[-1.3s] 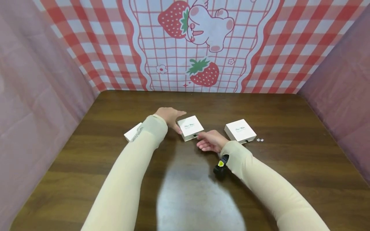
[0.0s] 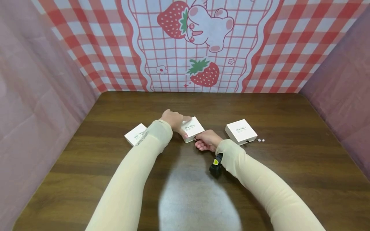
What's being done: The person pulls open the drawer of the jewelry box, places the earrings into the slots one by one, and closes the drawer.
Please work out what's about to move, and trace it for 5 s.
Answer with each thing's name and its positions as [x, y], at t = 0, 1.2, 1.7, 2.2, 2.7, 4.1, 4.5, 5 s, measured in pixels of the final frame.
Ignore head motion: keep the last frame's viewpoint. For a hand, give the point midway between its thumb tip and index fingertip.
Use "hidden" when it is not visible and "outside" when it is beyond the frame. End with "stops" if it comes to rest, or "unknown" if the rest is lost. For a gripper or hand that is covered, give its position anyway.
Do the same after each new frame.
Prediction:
white jewelry box with sliding drawer: [192, 129] [190, 133] [191, 133] [192, 135] [192, 136] [194, 138] stops
right hand: [199, 140] [199, 143] [201, 145] [203, 149] [205, 152] [220, 142] [219, 132] [213, 137]

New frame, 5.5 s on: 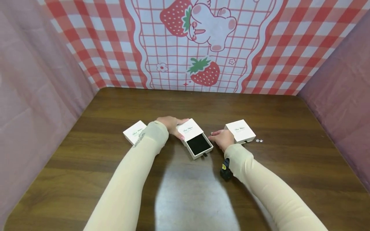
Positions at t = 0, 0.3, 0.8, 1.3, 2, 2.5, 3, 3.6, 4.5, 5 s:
small flower stud earring: hidden hidden hidden [211, 138] [213, 137] [210, 140] [210, 141] [204, 144] stops
right hand: [213, 137] [213, 137] [213, 138] [215, 139] [215, 136] [214, 140] [213, 141] [206, 144] stops

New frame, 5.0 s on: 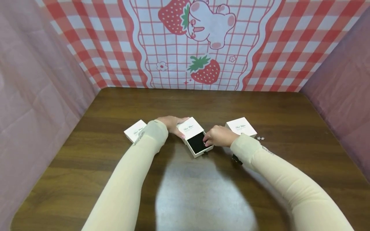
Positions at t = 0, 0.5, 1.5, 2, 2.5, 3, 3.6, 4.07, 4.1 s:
right hand: [208, 145] [207, 145] [207, 143] [217, 125] [218, 129] [219, 131] [216, 133] stops

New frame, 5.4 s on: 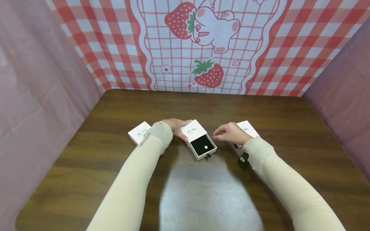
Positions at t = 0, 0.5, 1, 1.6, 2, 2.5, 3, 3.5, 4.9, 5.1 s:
small flower stud earring: [213, 137] [214, 137] [208, 137] [204, 139] [203, 138] [202, 138] stops
right hand: [218, 137] [218, 137] [213, 137] [209, 139] [209, 140] [209, 140] [206, 140] [207, 137] [207, 141] [211, 144]

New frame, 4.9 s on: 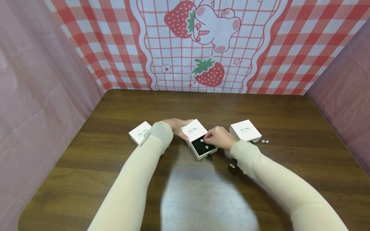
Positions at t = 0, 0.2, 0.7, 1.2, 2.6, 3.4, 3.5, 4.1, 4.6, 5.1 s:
right hand: [208, 141] [212, 144] [216, 160] [214, 158] [212, 153] [212, 151] [211, 151] [209, 149] [208, 145] [206, 141]

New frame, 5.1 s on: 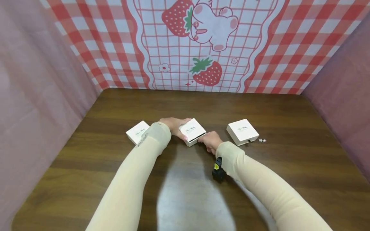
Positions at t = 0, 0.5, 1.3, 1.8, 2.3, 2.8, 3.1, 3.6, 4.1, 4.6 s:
left hand: [193, 128] [193, 128] [197, 126] [220, 122] [237, 123] [241, 124] [239, 127] [243, 128] stops
right hand: [204, 141] [202, 139] [213, 143] [243, 145] [274, 147] [270, 145] [258, 143] [255, 142] stops

